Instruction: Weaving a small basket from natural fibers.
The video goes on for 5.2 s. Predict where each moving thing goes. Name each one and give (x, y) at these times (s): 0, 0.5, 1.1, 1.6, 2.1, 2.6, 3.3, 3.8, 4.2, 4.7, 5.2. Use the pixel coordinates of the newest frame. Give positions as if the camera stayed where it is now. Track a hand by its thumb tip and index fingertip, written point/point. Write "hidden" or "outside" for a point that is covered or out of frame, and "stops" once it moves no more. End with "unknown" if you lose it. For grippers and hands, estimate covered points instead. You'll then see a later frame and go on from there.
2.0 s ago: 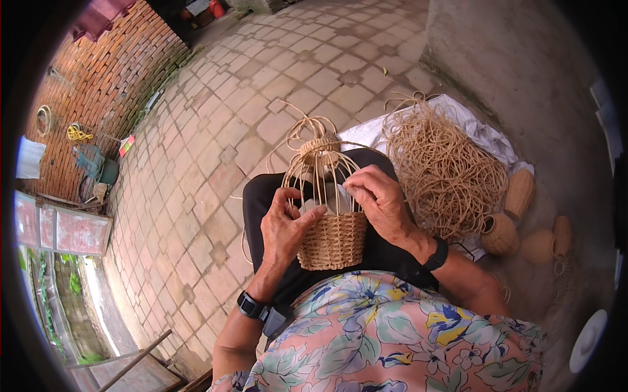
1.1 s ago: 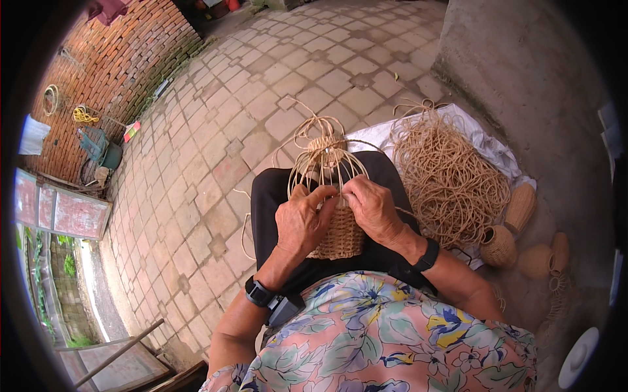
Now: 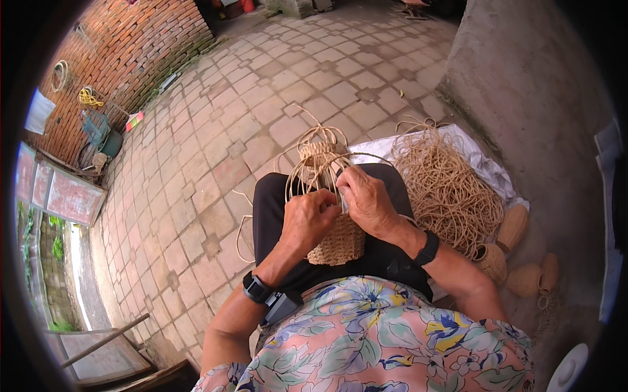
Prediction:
tan fiber weaving strand: (339, 176) (305, 161) (348, 190) (346, 202) (329, 195) (340, 211) (341, 211) (348, 209) (341, 201) (339, 204) (351, 183)
left hand: (336, 209)/(332, 203) (329, 202)/(327, 192) (303, 201)/(306, 188) (331, 210)/(342, 192) (298, 222)/(303, 205) (322, 214)/(325, 220) (328, 209)/(330, 219) (331, 208)/(333, 217) stops
right hand: (343, 189)/(344, 188) (306, 173)/(302, 159) (358, 195)/(360, 192) (352, 209)/(356, 209) (341, 204)/(337, 195) (344, 216)/(341, 208) (345, 227)/(343, 220) (355, 216)/(349, 212) (348, 211)/(340, 205) (348, 209)/(338, 203) (360, 192)/(355, 182)

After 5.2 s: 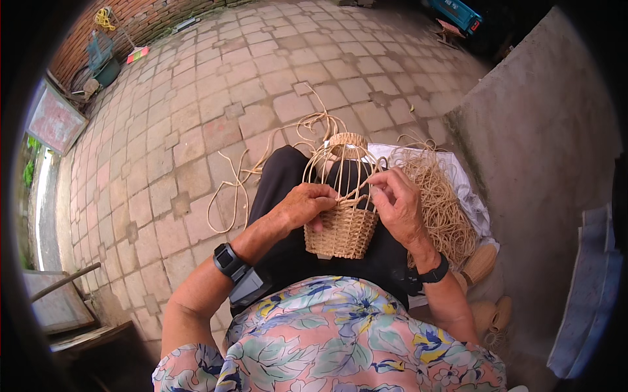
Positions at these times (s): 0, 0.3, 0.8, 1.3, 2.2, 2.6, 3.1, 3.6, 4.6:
tan fiber weaving strand: (368, 182) (356, 209) (350, 205) (376, 178) (390, 189) (389, 189) (373, 198) (381, 191) (383, 186)
left hand: (334, 201)/(338, 207) (337, 198)/(336, 207) (338, 203)/(327, 207) (341, 204)/(329, 208) (337, 197)/(339, 192) (346, 207)/(346, 207) (344, 207)/(346, 203) (342, 206)/(343, 202) (336, 207)/(345, 207)
right hand: (375, 194)/(374, 182) (364, 215)/(365, 210) (356, 206)/(362, 203) (369, 183)/(376, 193) (377, 203)/(375, 208) (374, 203)/(372, 207) (373, 208)/(377, 205) (372, 207)/(380, 210) (369, 199)/(372, 208)

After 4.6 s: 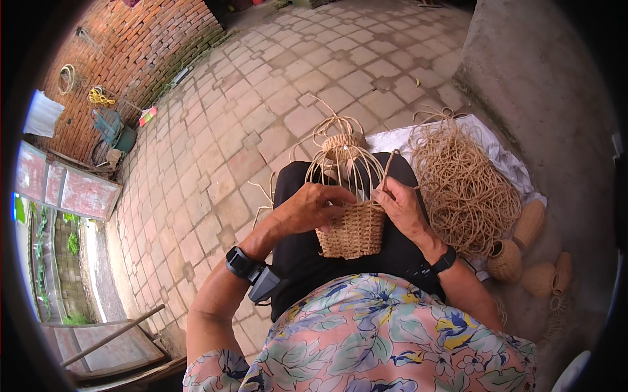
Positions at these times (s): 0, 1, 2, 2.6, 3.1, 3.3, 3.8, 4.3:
left hand: (341, 208)/(351, 206) (334, 204)/(353, 200) (315, 196)/(325, 187) (327, 203)/(348, 190) (327, 208)/(346, 196) (330, 208)/(346, 201) (331, 190)/(342, 182) (357, 196)/(365, 194)

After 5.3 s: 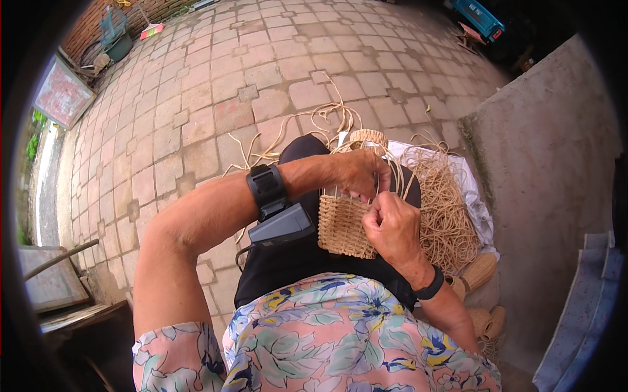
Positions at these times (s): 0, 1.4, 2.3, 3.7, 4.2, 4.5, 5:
tan fiber weaving strand: (379, 195) (403, 190) (411, 190) (404, 189) (407, 173) (389, 162) (384, 151)
left hand: (366, 200)/(380, 196) (359, 200)/(365, 197) (360, 198)/(367, 196) (351, 203)/(352, 194) (358, 206)/(355, 206) (348, 200)/(343, 208) (351, 200)/(345, 208)
right hand: (375, 208)/(380, 207) (395, 197)/(391, 213) (396, 201)/(397, 213) (387, 201)/(387, 210) (397, 179)/(397, 179) (379, 176)/(385, 173) (368, 172)/(375, 161)

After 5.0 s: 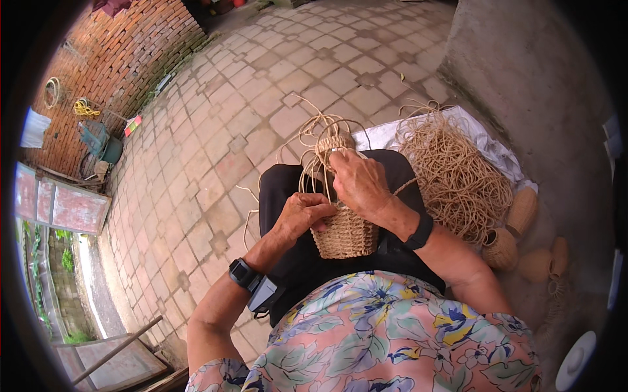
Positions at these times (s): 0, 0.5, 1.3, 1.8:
tan fiber weaving strand: (341, 150) (433, 186) (397, 207) (407, 195)
left hand: (332, 208)/(332, 216) (322, 209)/(317, 219) (303, 213)/(306, 219) (308, 212)/(310, 221)
right hand: (337, 175)/(336, 164) (482, 156)/(482, 159) (407, 204)/(404, 201) (417, 194)/(418, 201)

